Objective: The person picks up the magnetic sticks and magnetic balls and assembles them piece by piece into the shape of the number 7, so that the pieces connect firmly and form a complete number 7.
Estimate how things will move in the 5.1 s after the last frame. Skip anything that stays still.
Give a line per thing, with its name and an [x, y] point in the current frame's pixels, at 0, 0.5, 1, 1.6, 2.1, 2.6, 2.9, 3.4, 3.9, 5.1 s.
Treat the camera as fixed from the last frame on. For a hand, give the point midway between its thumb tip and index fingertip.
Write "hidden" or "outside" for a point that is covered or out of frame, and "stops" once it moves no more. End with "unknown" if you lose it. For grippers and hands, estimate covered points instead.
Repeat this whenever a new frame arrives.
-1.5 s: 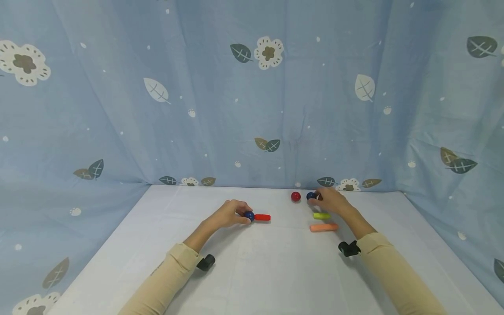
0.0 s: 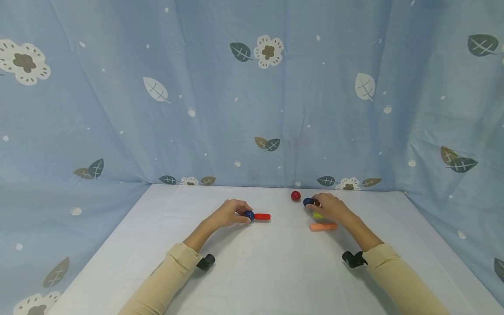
blue magnetic ball: [308, 202] [306, 202] [303, 204] [298, 207] [294, 211] [291, 213] [290, 213] [289, 216] [285, 217] [279, 218]
right hand: [309, 210] [308, 210] [305, 210] [300, 215] [295, 215] [292, 219] [291, 219] [289, 221] [286, 222] [278, 224]

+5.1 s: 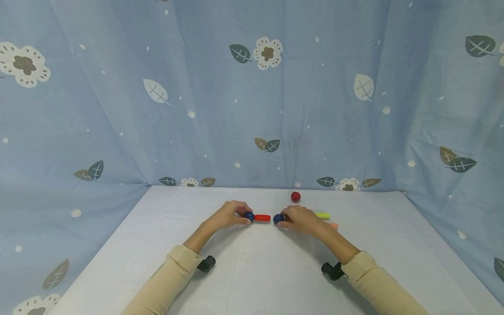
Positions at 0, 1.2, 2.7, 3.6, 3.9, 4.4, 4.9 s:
right hand: [278, 225] [275, 224] [288, 224] [312, 229] [319, 230] stops

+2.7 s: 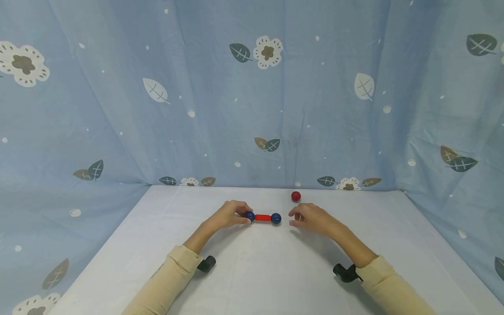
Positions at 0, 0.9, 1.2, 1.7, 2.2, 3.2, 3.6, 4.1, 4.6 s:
right hand: [288, 223] [313, 229] [319, 229] stops

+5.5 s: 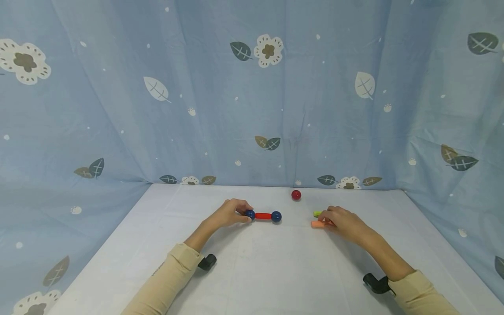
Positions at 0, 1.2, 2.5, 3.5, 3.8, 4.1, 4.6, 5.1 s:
long orange magnetic stick: [320, 224] [311, 224] [303, 232] [296, 233] [295, 234] [293, 235] [290, 236] [286, 236]
right hand: [323, 227] [312, 227] [300, 232] [292, 234] [291, 235] [290, 236] [286, 236] [284, 236]

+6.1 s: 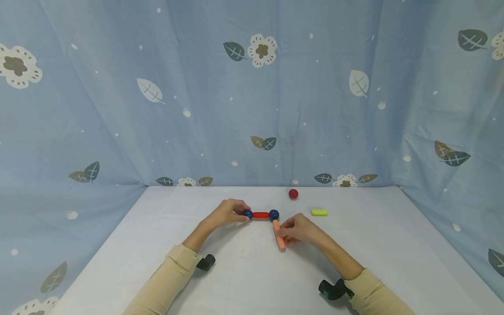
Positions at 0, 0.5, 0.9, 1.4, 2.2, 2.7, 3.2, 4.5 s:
right hand: [277, 235] [276, 233] [275, 232] [273, 230] [274, 231] [278, 232] [285, 229] [317, 213]

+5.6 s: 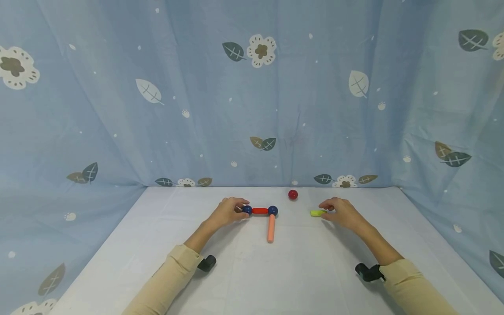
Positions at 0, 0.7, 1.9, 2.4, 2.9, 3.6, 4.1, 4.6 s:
short yellow-green magnetic stick: [318, 213] [317, 213] [314, 212] [314, 212] [313, 212] [306, 216] [300, 222] [295, 228]
left hand: [247, 211] [247, 211] [264, 225] [267, 226] [270, 226] [273, 228] stops
right hand: [321, 213] [319, 212] [315, 213] [315, 214] [313, 215] [305, 219] [297, 223] [292, 229]

